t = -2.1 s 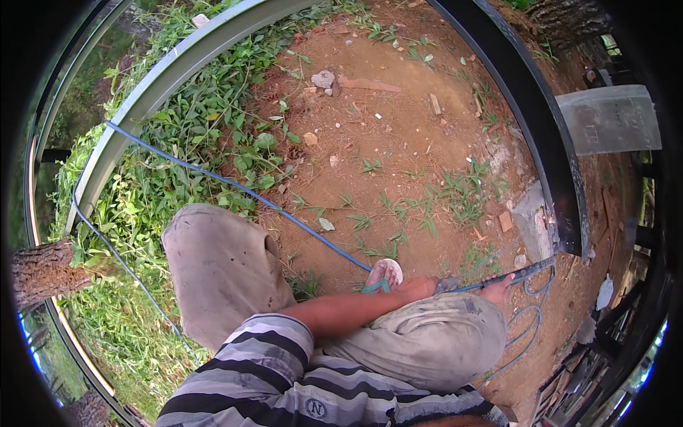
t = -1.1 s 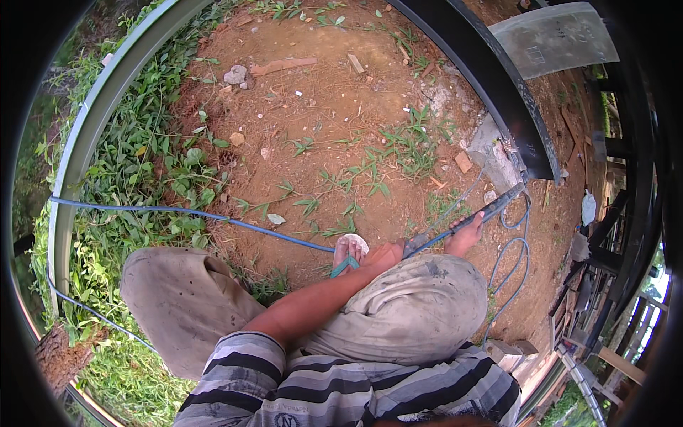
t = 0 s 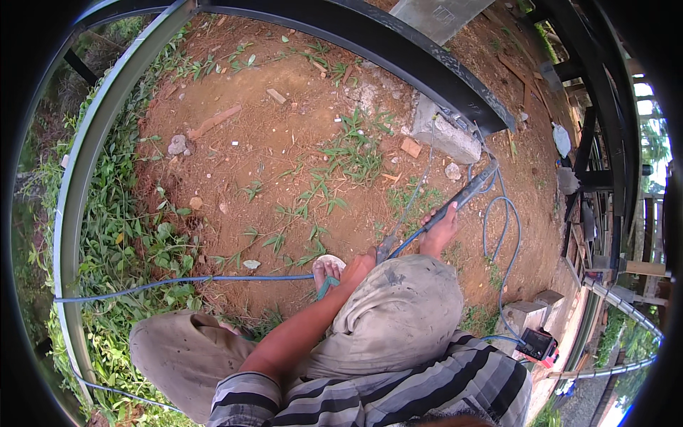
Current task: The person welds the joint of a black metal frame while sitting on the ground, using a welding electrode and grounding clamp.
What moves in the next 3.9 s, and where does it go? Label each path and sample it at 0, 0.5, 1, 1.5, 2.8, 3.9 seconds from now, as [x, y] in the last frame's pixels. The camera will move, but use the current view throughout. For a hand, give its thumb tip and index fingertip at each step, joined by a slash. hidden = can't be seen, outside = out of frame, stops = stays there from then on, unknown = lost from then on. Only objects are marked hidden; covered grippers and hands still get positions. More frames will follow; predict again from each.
dark grounding bar with blue cable: [462, 196] [456, 188] [454, 179] [451, 183] [451, 185] hidden
right hand: [455, 203]/[445, 206] [447, 195]/[438, 201] [445, 188]/[436, 194] stops

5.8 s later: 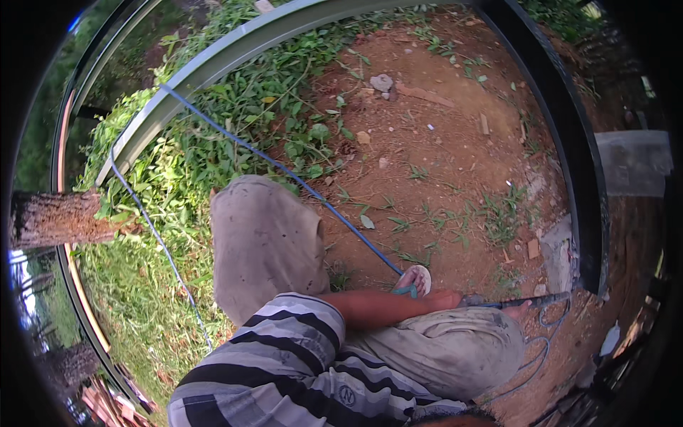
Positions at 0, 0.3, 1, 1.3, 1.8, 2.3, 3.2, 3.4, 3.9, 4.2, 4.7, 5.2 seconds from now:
long bent welding rod with dark handle: [502, 288] [498, 281] [496, 123] [513, 143] [516, 150] [524, 163] [525, 177] [524, 198] [512, 212] [511, 207] [512, 201] [510, 216]
dark grounding bar with blue cable: hidden [534, 309] [524, 290] [526, 290] [527, 295] [525, 291] [527, 293] [525, 293] [525, 294] stops
left hand: [458, 306]/[454, 301] [444, 304]/[441, 293] [406, 245]/[399, 237] [408, 255]/[402, 247] [413, 248]/[406, 242] [399, 280]/[387, 281] [402, 225]/[394, 215] [398, 225]/[393, 214] [392, 231]/[392, 221] [392, 234]/[391, 223] [392, 231]/[394, 219] [398, 237]/[396, 224]

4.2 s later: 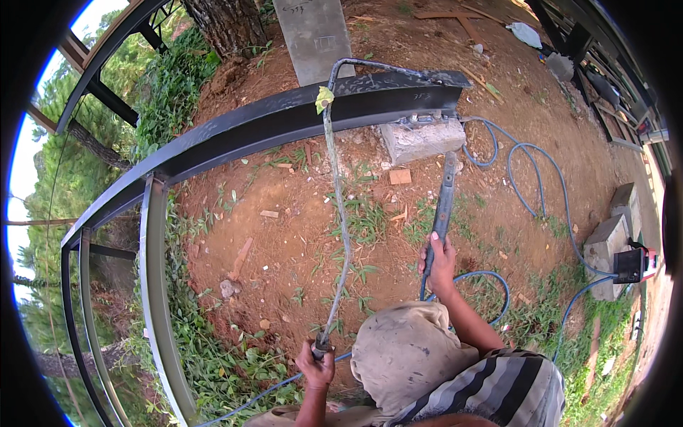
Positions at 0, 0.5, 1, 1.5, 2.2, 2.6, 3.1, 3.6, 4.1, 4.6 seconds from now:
long bent welding rod with dark handle: [343, 213] [337, 211] [354, 213] [401, 223] [418, 221] [418, 217] [420, 218] [421, 232] stops
dark grounding bar with blue cable: [442, 209] [442, 209] [446, 210] [469, 212] [465, 198] [460, 184] [454, 186] [450, 190] stops
left hand: [327, 348]/[318, 345] [326, 347]/[316, 342] [334, 341]/[324, 338] [391, 301]/[377, 300] [425, 298]/[408, 300] [428, 296]/[412, 299] [429, 295]/[416, 297] [428, 291]/[418, 290] [429, 286]/[422, 284] [430, 284]/[423, 282]
right hand: [434, 233]/[432, 241] [435, 233]/[433, 241] [437, 233]/[434, 241] [459, 231]/[457, 240] [457, 216]/[457, 227] [455, 203]/[455, 214] [451, 203]/[451, 213] [447, 196]/[447, 206] stops

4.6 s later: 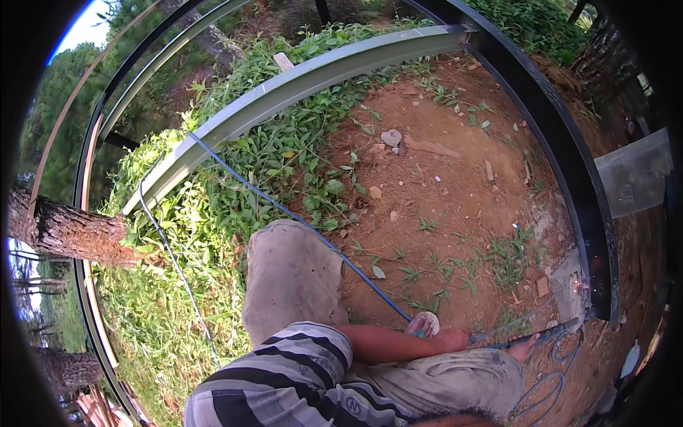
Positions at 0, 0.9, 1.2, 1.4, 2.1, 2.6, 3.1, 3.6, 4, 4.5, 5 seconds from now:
long bent welding rod with dark handle: [512, 321] [514, 321] [514, 321] [514, 323] [509, 214] [541, 237] [543, 239] [527, 218] [538, 223] [567, 260] [560, 250]
left hand: [467, 345]/[464, 336] [462, 343]/[462, 337] [467, 347]/[463, 336] [466, 347]/[462, 337] [437, 299]/[429, 290] [441, 315]/[436, 301] [446, 319]/[439, 307] [446, 320]/[437, 317] [446, 323]/[441, 317] [448, 318]/[446, 308] [447, 314]/[443, 308]
right hand: [540, 333]/[529, 332] [541, 333]/[530, 333] [540, 332]/[530, 333] [540, 335]/[530, 334] [530, 335]/[522, 337] [529, 324]/[522, 327] [529, 328]/[522, 332] stops

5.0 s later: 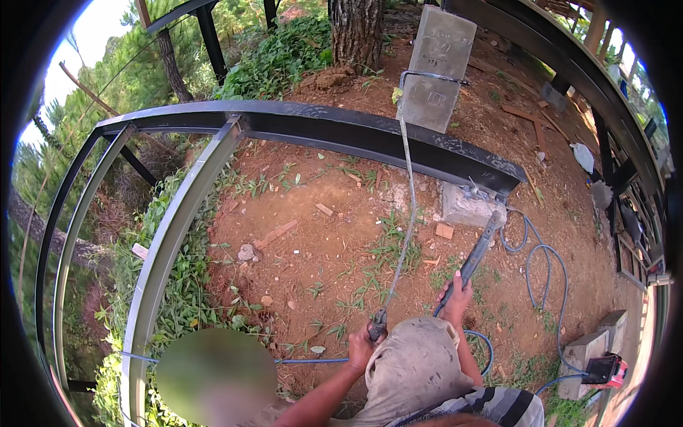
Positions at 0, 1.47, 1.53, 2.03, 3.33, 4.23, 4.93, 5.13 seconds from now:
long bent welding rod with dark handle: [413, 205] [434, 270] [438, 269] [450, 271] [449, 278] stops
dark grounding bar with blue cable: [473, 258] [492, 275] [495, 274] [496, 271] [484, 249] stops
left hand: [382, 331]/[375, 330] [407, 333]/[394, 331] [414, 333]/[400, 330] [429, 334]/[412, 335] [435, 331]/[420, 330] [431, 329]/[430, 326] stops
right hand: [459, 271]/[456, 279] [477, 283]/[473, 290] [481, 284]/[476, 291] [482, 283]/[477, 290] [476, 260]/[473, 269] stops

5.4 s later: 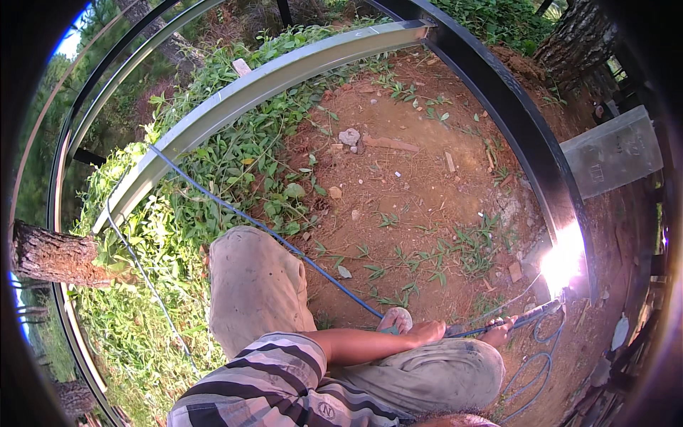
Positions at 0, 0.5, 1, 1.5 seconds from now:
long bent welding rod with dark handle: [491, 311] [488, 313] [485, 308] [410, 219]
dark grounding bar with blue cable: [525, 318] [526, 314] [523, 337] [489, 354]
left hand: [441, 334]/[438, 329] [441, 336]/[438, 329] [433, 333]/[427, 324] [334, 279]/[332, 265]
right hand: [517, 317]/[507, 318] [517, 315]/[506, 317] [514, 336]/[504, 337] [484, 353]/[474, 354]

